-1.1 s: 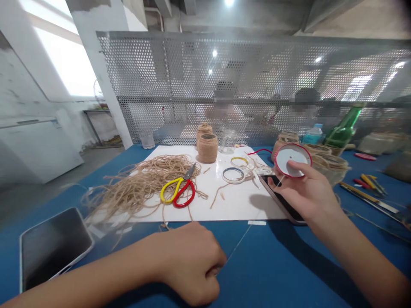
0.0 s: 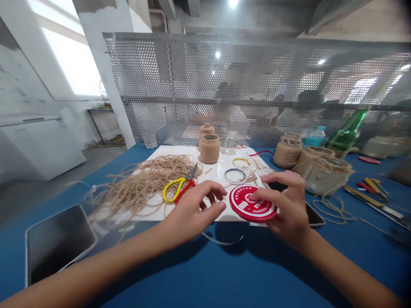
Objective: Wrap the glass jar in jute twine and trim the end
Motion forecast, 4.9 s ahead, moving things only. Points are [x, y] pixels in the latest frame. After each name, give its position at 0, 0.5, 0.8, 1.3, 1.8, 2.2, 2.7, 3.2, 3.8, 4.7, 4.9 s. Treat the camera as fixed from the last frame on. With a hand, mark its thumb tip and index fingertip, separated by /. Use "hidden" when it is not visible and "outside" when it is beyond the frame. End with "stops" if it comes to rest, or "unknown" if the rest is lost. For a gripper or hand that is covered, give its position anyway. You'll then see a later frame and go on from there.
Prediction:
red jar lid: [253, 203] [240, 217] [237, 222] [227, 226] [220, 219] [224, 223] [229, 235] [231, 240] [237, 248] [223, 204] [224, 193]
left hand: [224, 205]/[226, 197] [233, 228]/[235, 223] [228, 229]/[227, 229] [238, 252]/[229, 196] [226, 246]/[223, 188] [226, 254]/[231, 191] [226, 256]/[243, 208] [222, 254]/[251, 216] [226, 261]/[256, 217] [230, 219]/[227, 188] [227, 204]/[233, 177]
right hand: [258, 200]/[254, 197] [246, 211]/[238, 209] [245, 213]/[237, 212] [235, 221]/[227, 219] [246, 220]/[237, 183] [241, 222]/[229, 190] [254, 247]/[227, 195] [254, 247]/[228, 192] [241, 219]/[229, 193] [246, 182]/[241, 182] [250, 186]/[244, 184]

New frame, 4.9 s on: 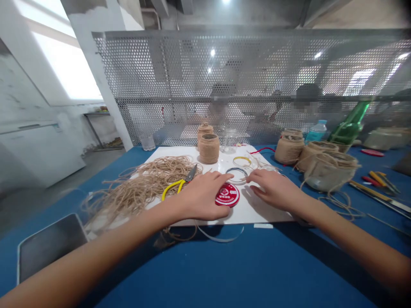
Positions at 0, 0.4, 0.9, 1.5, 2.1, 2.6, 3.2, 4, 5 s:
red jar lid: [226, 196] [241, 184] [241, 196] [240, 206] stops
white tape roll with blue core: [236, 175] [236, 175] [236, 175] [236, 175] [236, 175] [243, 173] [252, 173] [245, 189] [248, 202]
left hand: [229, 209]/[235, 178] [247, 191]/[249, 167] [254, 212]/[247, 176] [242, 190]/[241, 190] [253, 176]/[243, 187] [242, 181]/[243, 179] [240, 171]/[243, 172] [227, 180]/[231, 184] [241, 203]/[239, 205]
right hand: [253, 187]/[247, 185] [251, 193]/[239, 192] [263, 170]/[261, 182] [287, 159]/[282, 155] [290, 162]/[287, 149] [278, 172]/[272, 160] [264, 178]/[256, 176] [258, 203]/[250, 203] [251, 212]/[244, 213]

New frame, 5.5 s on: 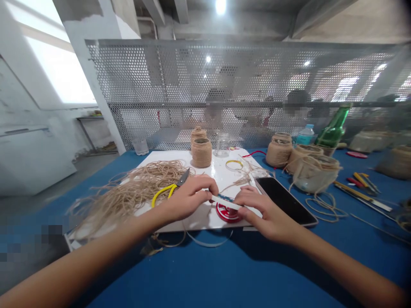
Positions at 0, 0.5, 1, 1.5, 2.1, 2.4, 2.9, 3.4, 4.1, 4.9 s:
white tape roll with blue core: [227, 201] [240, 194] [261, 180] [268, 172] [266, 173] [264, 176] [261, 178] [273, 206] stops
left hand: [213, 192]/[215, 200] [227, 201]/[229, 196] [246, 182]/[246, 182] [249, 175]/[247, 177] [248, 178]/[245, 177] [250, 184]/[242, 185] [243, 178]/[238, 180] [222, 208]/[223, 211] [223, 214]/[229, 213] [224, 212]/[226, 214]
right hand: [238, 210]/[235, 218] [235, 213]/[228, 209] [246, 193]/[242, 182] [263, 183]/[250, 167] [257, 188]/[247, 167] [257, 190]/[246, 168] [256, 186]/[242, 174] [267, 218]/[252, 213] [267, 228]/[248, 215] [268, 229]/[250, 217]

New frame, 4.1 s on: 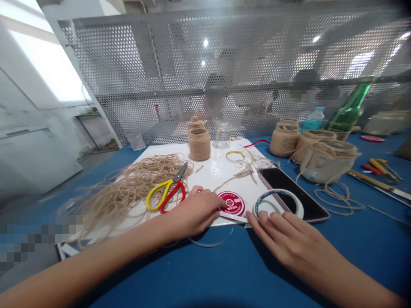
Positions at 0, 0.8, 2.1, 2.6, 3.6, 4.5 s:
left hand: [220, 214]/[227, 212] [220, 212]/[224, 213] [225, 212]/[225, 218] [238, 231]/[242, 194] [235, 220]/[246, 187] unknown

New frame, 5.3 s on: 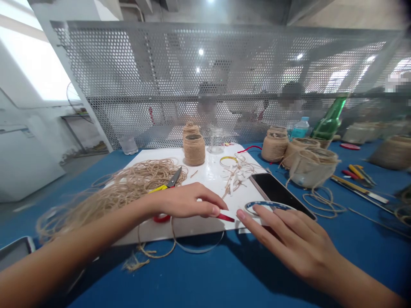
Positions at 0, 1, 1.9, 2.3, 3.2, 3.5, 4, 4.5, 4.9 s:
red jar lid: [220, 215] [217, 215] [216, 198] [212, 208] [211, 218] [212, 219] [206, 214] [201, 209] [201, 209]
white tape roll with blue core: [272, 210] [273, 209] [252, 206] [250, 205] [245, 203] stops
left hand: [221, 213]/[230, 215] [218, 213]/[227, 213] [216, 215]/[220, 188] [213, 223]/[218, 198] [206, 234]/[218, 214] [214, 228]/[222, 216] [237, 219]/[235, 219] [240, 221]/[238, 219] [238, 221]/[241, 222]
right hand: [267, 232]/[242, 218] [266, 229]/[241, 215] [249, 210]/[247, 211] [243, 215]/[251, 224] [240, 218]/[248, 225] [240, 219]/[247, 224] [242, 218]/[246, 225] [246, 214]/[245, 226] [246, 213]/[239, 222]

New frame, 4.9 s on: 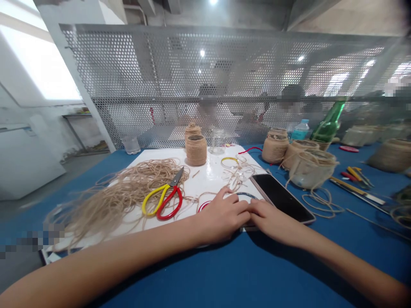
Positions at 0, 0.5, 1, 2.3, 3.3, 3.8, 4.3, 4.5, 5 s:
red jar lid: [204, 207] [204, 207] [204, 207] [223, 213] [237, 197] [252, 180] [240, 195] [238, 199] [237, 202]
left hand: [240, 219]/[243, 219] [243, 216]/[238, 212] [231, 201]/[235, 199] [213, 181]/[210, 180] [218, 194]/[220, 200] [189, 177]/[187, 179] [240, 178]/[242, 175] [245, 176]/[242, 179] [240, 189]/[243, 190]
right hand: [247, 211]/[240, 220] [246, 210]/[247, 220] [248, 207]/[244, 202] [229, 200]/[225, 208] [250, 188]/[241, 188] [265, 176]/[260, 175] [248, 193]/[246, 203] [244, 197]/[244, 207] [244, 195]/[242, 202]

